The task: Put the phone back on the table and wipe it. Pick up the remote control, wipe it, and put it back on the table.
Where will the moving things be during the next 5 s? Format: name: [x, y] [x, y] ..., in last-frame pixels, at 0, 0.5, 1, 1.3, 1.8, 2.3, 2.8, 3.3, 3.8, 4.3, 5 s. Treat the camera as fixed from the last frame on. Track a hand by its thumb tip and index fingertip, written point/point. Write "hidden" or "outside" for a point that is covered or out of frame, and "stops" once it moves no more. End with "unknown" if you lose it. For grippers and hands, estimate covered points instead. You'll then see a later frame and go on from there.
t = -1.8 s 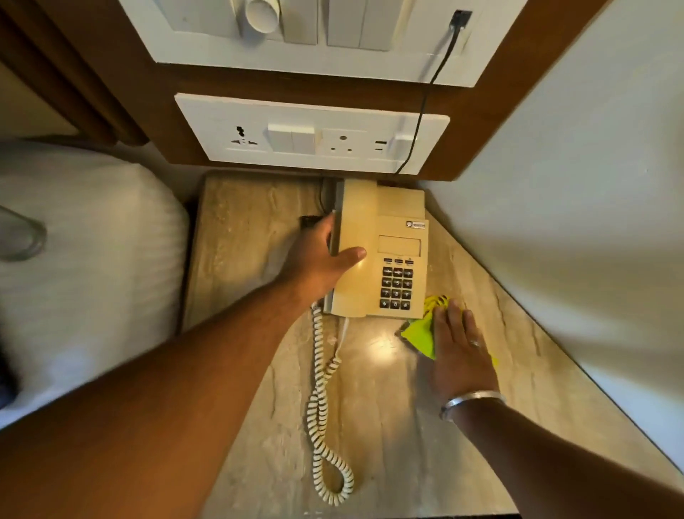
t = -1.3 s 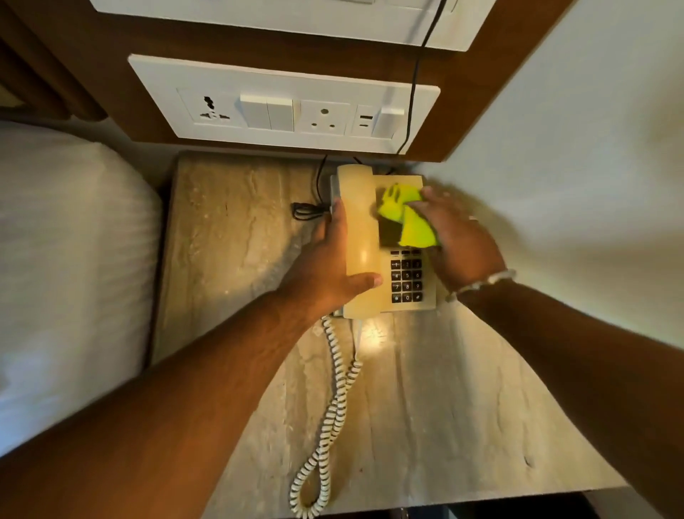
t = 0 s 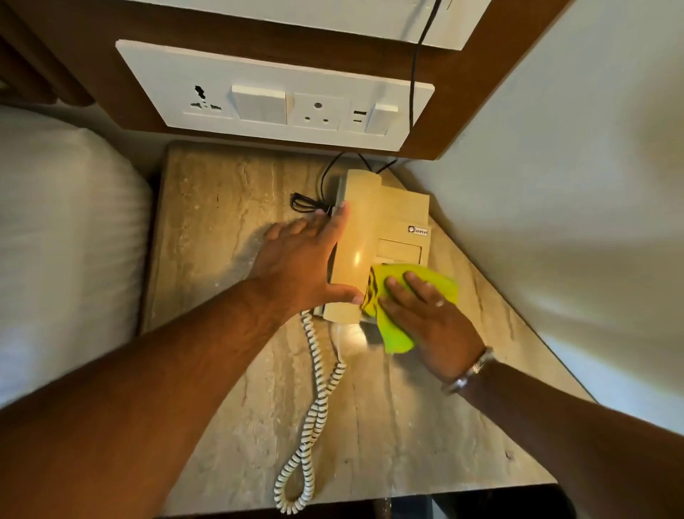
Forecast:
beige corded telephone: [377, 246] [377, 250] [374, 256] [375, 263] [384, 251] [382, 244] stops
yellow-green rag: [402, 300] [402, 220] [349, 198] [369, 221] [397, 195] [412, 333] [185, 290] outside [272, 216] [257, 292] [244, 298]
black remote control: hidden hidden hidden hidden hidden hidden outside outside [258, 300] [231, 240] [201, 234]
left hand: [365, 300]/[343, 200] [352, 318]/[342, 203] [355, 315]/[324, 215] [358, 311]/[326, 249] [358, 315]/[338, 226] [360, 313]/[350, 230] outside outside [262, 251]/[296, 268] [241, 243]/[285, 249] [228, 247]/[246, 238]
right hand: [400, 322]/[386, 303] [406, 260]/[396, 211] [373, 213]/[343, 178] [387, 253]/[358, 213] [420, 210]/[396, 180] [425, 380]/[395, 350] [254, 335]/[188, 287] [44, 290]/outside [295, 242]/[267, 201] [290, 311]/[249, 272] [280, 338]/[242, 294]

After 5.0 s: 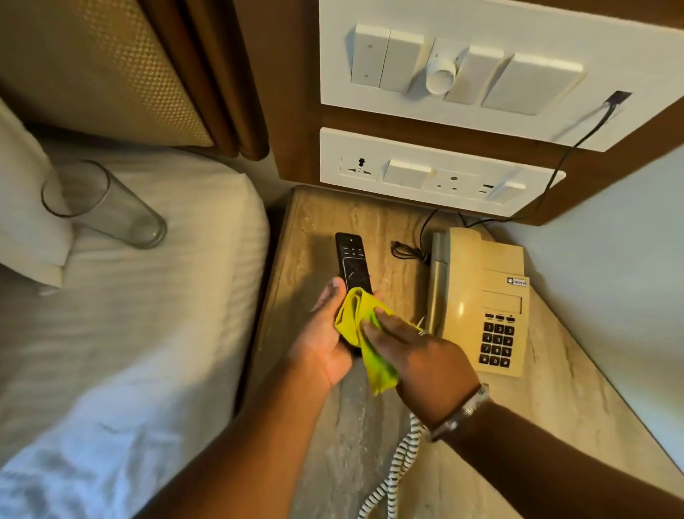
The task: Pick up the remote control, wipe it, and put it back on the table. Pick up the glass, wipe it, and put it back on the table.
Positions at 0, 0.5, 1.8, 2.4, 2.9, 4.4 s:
yellow-green rag: [366, 332] [349, 287] [332, 252] [382, 365] [393, 346] [363, 275]
black remote control: [355, 276] [360, 342] [364, 339] [370, 280] [382, 279] hidden
clear drinking glass: [107, 205] [107, 205] [107, 205] [107, 205] [107, 205] [357, 317]
left hand: [347, 283]/[359, 276] [353, 298]/[362, 290] [347, 297]/[361, 290] [367, 262]/[365, 267] [378, 269]/[357, 251] [333, 264]/[381, 270]
right hand: [390, 372]/[361, 327] [380, 256]/[384, 225] [348, 267]/[345, 249] [415, 400]/[388, 364] [418, 374]/[402, 331] [340, 307]/[390, 226]

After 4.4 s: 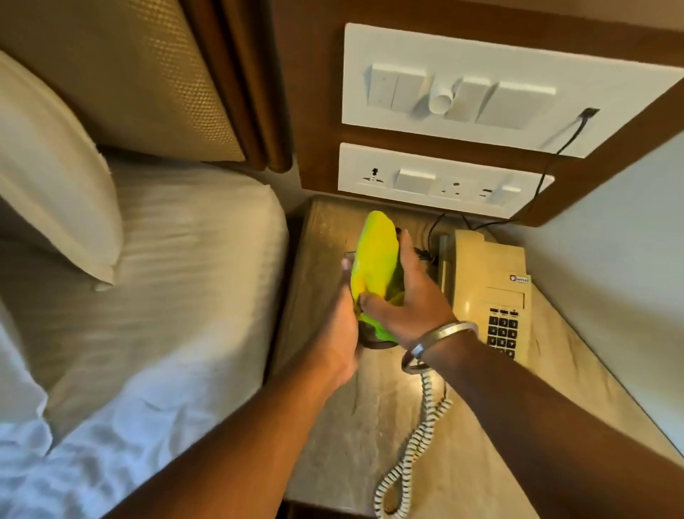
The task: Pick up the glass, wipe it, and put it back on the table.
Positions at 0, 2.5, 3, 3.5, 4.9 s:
yellow-green rag: [377, 268] [350, 307] [353, 310] [350, 293] [400, 365]
clear drinking glass: [372, 305] hidden [362, 286] [324, 231] [342, 231]
right hand: [358, 295]/[400, 225] [322, 300]/[339, 272] [331, 310]/[359, 260] [361, 307]/[347, 255] [395, 366]/[393, 319]

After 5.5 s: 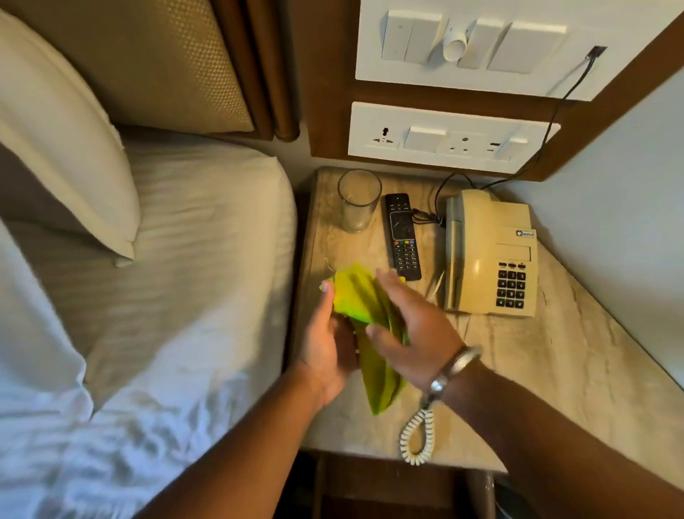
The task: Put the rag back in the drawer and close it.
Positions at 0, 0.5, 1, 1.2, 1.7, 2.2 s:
yellow-green rag: [369, 326] [403, 496] [406, 516] [400, 486] [407, 487] [407, 487]
wooden drawer: [401, 488] [401, 488] [401, 488] [401, 488] [398, 492] [399, 474]
left hand: [331, 282]/[378, 288] [380, 470]/[378, 441] [362, 486]/[364, 461] [367, 445]/[363, 432] outside/[359, 505] outside/[337, 510]
right hand: [364, 322]/[375, 264] [433, 470]/[435, 459] outside [435, 493]/[451, 493] outside [450, 509]/[430, 507]

